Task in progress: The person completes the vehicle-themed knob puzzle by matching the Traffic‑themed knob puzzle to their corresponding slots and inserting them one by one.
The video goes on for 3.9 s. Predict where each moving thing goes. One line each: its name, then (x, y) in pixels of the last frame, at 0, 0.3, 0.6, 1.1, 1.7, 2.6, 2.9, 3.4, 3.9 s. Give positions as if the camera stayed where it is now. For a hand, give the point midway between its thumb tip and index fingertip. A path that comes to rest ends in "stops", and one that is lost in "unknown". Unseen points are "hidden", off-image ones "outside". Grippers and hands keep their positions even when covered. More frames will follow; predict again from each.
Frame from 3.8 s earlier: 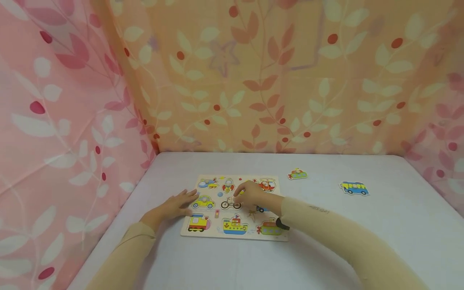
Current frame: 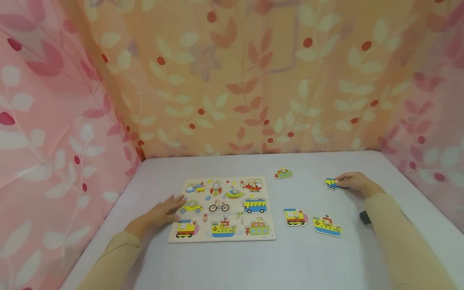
blue and yellow bus puzzle piece: (336, 184) (336, 184) (336, 183) (320, 182) (294, 190) (267, 201) (258, 206) (254, 206) (254, 205)
right hand: (337, 184) (337, 184) (338, 183) (318, 182) (292, 190) (264, 201) (258, 205) (252, 206) (256, 203)

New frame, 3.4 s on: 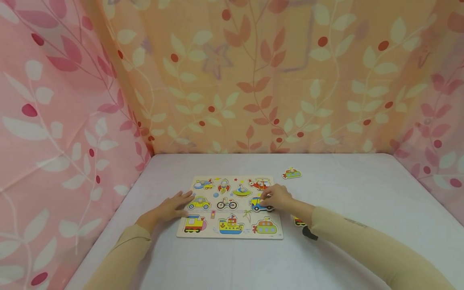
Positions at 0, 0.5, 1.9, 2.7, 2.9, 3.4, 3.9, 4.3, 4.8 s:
red and yellow train puzzle piece: (299, 222) (299, 222) (303, 217) (297, 213) (291, 210) (272, 210) (253, 213) (240, 214) (227, 218)
right hand: (260, 205) (264, 202) (304, 218) (295, 213) (288, 211) (270, 211) (251, 215) (238, 216) (225, 220)

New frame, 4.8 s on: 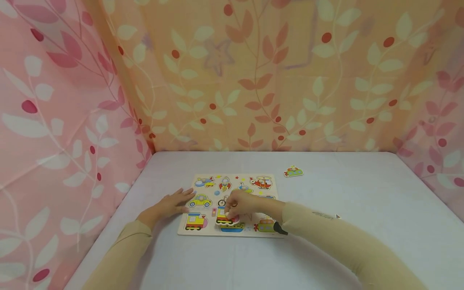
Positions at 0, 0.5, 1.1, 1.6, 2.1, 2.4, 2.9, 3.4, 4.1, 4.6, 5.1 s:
red and yellow train puzzle piece: (228, 217) (214, 220) (198, 222) stops
right hand: (226, 218) (212, 221) (196, 223) (192, 224) (212, 210) (240, 201) (283, 193) (307, 199) (335, 207) (340, 221) (339, 226)

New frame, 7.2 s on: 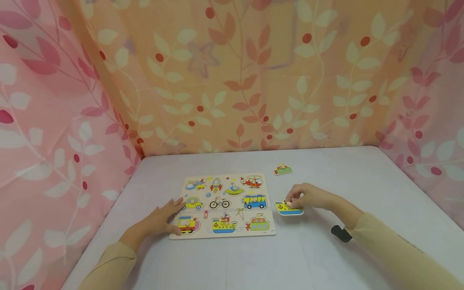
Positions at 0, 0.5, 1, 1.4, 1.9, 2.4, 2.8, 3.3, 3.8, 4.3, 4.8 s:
yellow and blue ship puzzle piece: (289, 208) (272, 209) (266, 210) (259, 212) (250, 218) (240, 222) (230, 225) (224, 225) stops
right hand: (285, 206) (268, 207) (263, 208) (256, 210) (247, 216) (237, 219) (228, 224) (220, 225) (223, 222) (247, 202) (266, 188)

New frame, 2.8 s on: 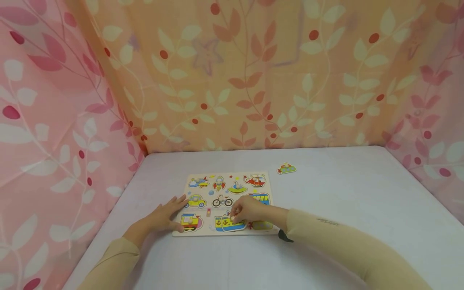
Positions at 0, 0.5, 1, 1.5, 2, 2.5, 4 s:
right hand: (231, 222) (223, 223) (225, 220) (250, 201) (270, 187) (282, 175) (287, 168)

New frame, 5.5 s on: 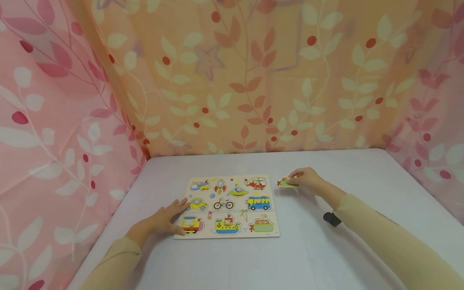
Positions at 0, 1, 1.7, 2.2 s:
green submarine puzzle piece: (287, 183) (282, 200) (272, 215) (268, 220)
right hand: (287, 181) (281, 199) (271, 213) (267, 218)

